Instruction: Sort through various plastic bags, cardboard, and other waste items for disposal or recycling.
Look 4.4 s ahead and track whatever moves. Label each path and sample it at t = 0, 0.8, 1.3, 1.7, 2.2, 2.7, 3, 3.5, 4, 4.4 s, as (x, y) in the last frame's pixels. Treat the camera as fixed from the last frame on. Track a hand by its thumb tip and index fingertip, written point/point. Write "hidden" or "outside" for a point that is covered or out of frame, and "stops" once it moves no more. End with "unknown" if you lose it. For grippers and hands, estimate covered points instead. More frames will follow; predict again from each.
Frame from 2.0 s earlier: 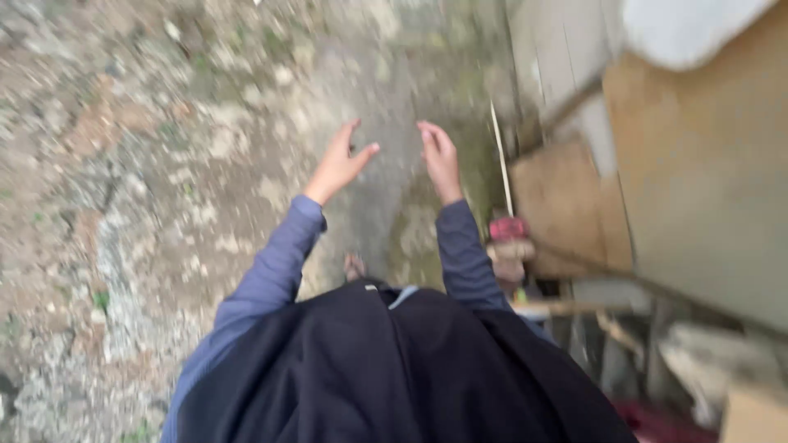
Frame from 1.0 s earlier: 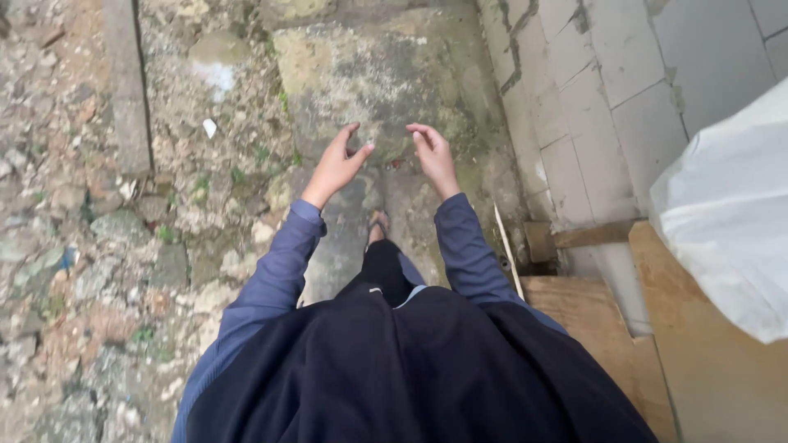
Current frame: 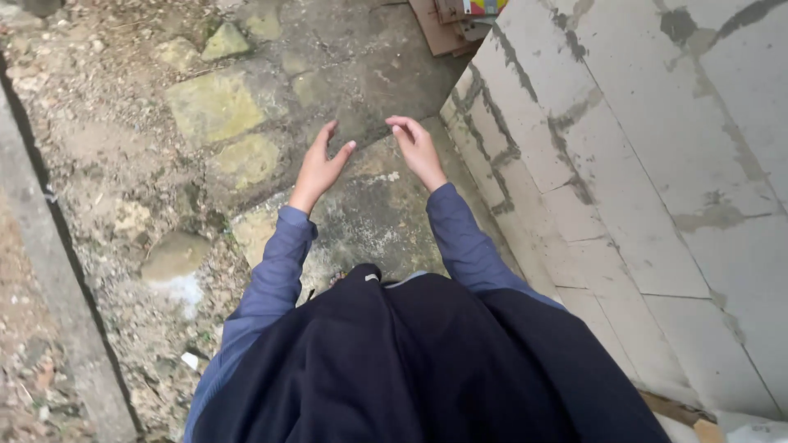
clear plastic bag: hidden hidden (630, 57) (630, 57) (630, 57) (630, 57) (630, 57) (625, 46) (654, 30) (641, 7)
left hand: (354, 148)/(335, 123) outside outside outside outside outside (597, 27)/(603, 23) (625, 13)/(618, 21) (638, 2)/(642, 9) outside
right hand: (396, 131)/(389, 126) outside outside outside outside (633, 17)/(635, 26) (603, 43)/(611, 56) outside/(617, 4) outside/(670, 22) (636, 17)/(632, 21)

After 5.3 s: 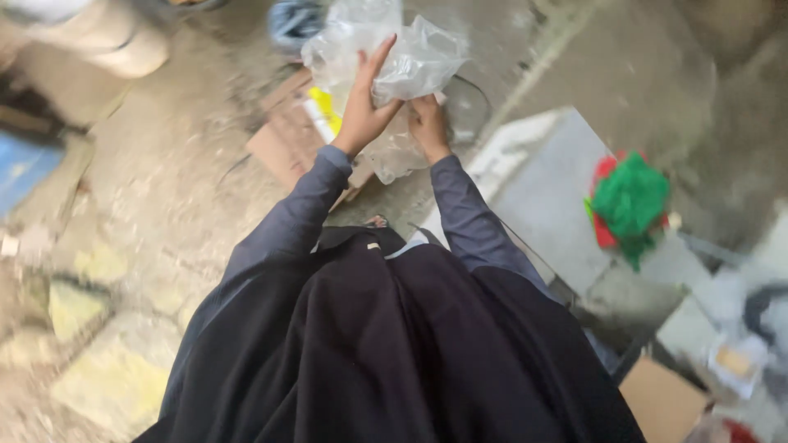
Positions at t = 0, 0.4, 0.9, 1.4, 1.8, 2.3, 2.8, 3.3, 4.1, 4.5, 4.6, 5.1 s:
clear plastic bag: (387, 62) (169, 87) (61, 65) outside outside outside outside (131, 20) outside stops
left hand: (406, 98)/(390, 38) (163, 125)/(101, 71) (65, 96)/(10, 57) (21, 19)/outside outside (76, 16)/outside (96, 23)/(95, 3) (125, 42)/(120, 21) outside outside outside outside
right hand: (414, 110)/(405, 91) (249, 119)/(232, 101) (121, 83)/(85, 37) (77, 1)/outside outside outside (120, 15)/outside (171, 51)/(168, 39) outside outside outside outside

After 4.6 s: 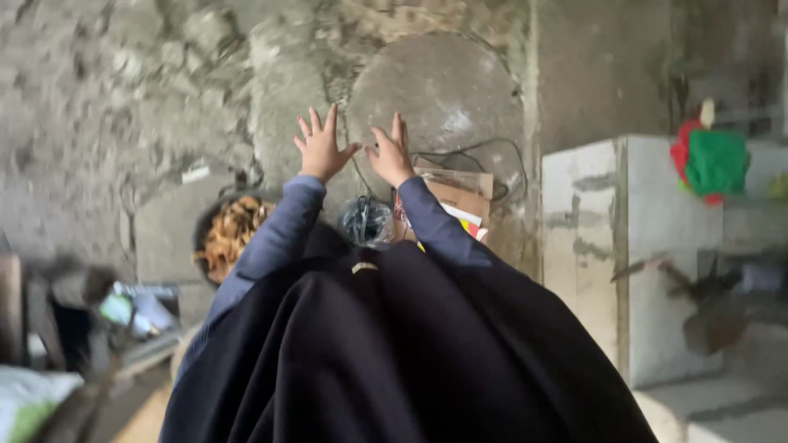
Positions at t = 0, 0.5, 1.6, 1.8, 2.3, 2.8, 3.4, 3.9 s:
left hand: (359, 143)/(330, 97) (464, 7)/outside outside (745, 6)/outside outside outside outside outside
right hand: (364, 145)/(370, 120) (473, 21)/(491, 0) (705, 1)/outside (734, 16)/(756, 15) outside outside outside outside

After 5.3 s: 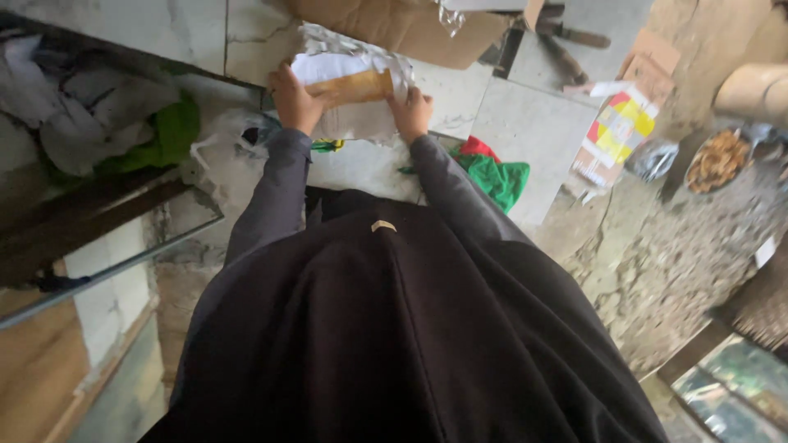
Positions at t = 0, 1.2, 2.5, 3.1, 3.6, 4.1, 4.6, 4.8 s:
white paper package with brown tape: (351, 86) (436, 113) (523, 111) stops
open cardboard box of waste: (400, 25) (400, 25) (400, 25) outside outside (373, 43) (360, 48) (360, 48)
left hand: (337, 92)/(283, 56) (424, 107)/(412, 85) (498, 36)/(508, 21) outside (406, 65)/(417, 50) (333, 113)/(341, 112) (423, 11)/outside (390, 48)/(375, 13)
right hand: (388, 92)/(406, 90) (457, 125)/(457, 121) (532, 48)/(556, 23) (452, 10)/outside (439, 88)/(432, 57) (445, 115)/(447, 68) (488, 83)/(511, 42) (502, 92)/(517, 61)

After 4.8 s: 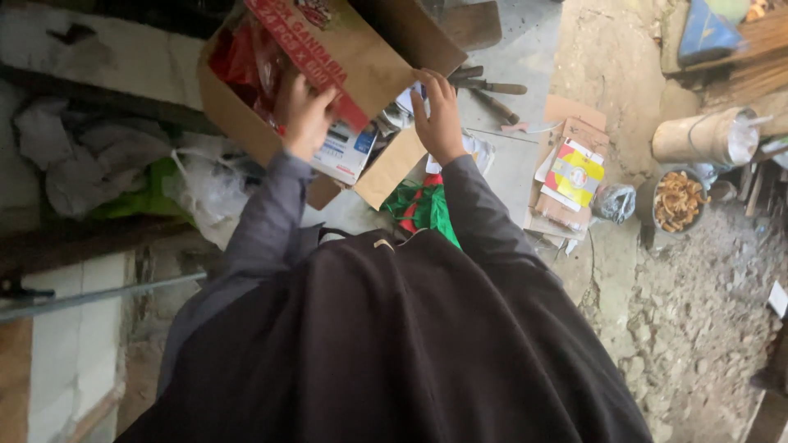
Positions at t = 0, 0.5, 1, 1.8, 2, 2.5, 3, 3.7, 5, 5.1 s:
flattened cardboard with red print: (339, 52) (324, 106) (331, 108) (480, 171) (511, 194) (568, 242) (607, 223) (572, 222) (579, 168) (579, 168)
left hand: (333, 87)/(320, 67) (303, 165)/(288, 131) (278, 168)/(257, 142) (437, 181)/(440, 154) (479, 204)/(487, 180) (560, 242)/(568, 227) (605, 227)/(609, 216) (577, 225)/(577, 214) (597, 205)/(585, 188) (584, 205)/(569, 187)
right hand: (411, 94)/(414, 70) (398, 104)/(390, 97) (395, 120)/(413, 104) (541, 227)/(568, 215) (566, 263)/(597, 246) (629, 305)/(652, 290) (658, 283)/(671, 276) (620, 262)/(631, 253) (621, 196)/(620, 187) (611, 194)/(609, 184)

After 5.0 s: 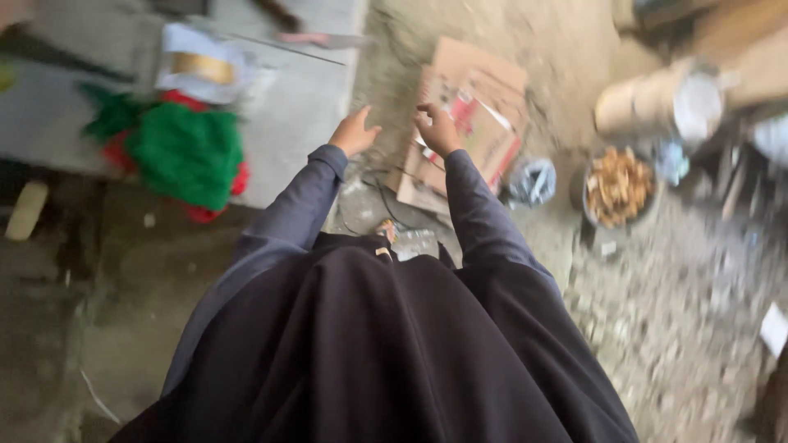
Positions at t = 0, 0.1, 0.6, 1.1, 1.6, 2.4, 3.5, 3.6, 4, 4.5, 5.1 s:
left hand: (380, 126)/(368, 102) (347, 119)/(332, 94) (120, 83)/(89, 64) outside outside outside outside outside outside outside outside
right hand: (415, 116)/(419, 105) (384, 105)/(385, 92) (144, 78)/(135, 64) (10, 1)/outside outside outside outside outside outside outside outside

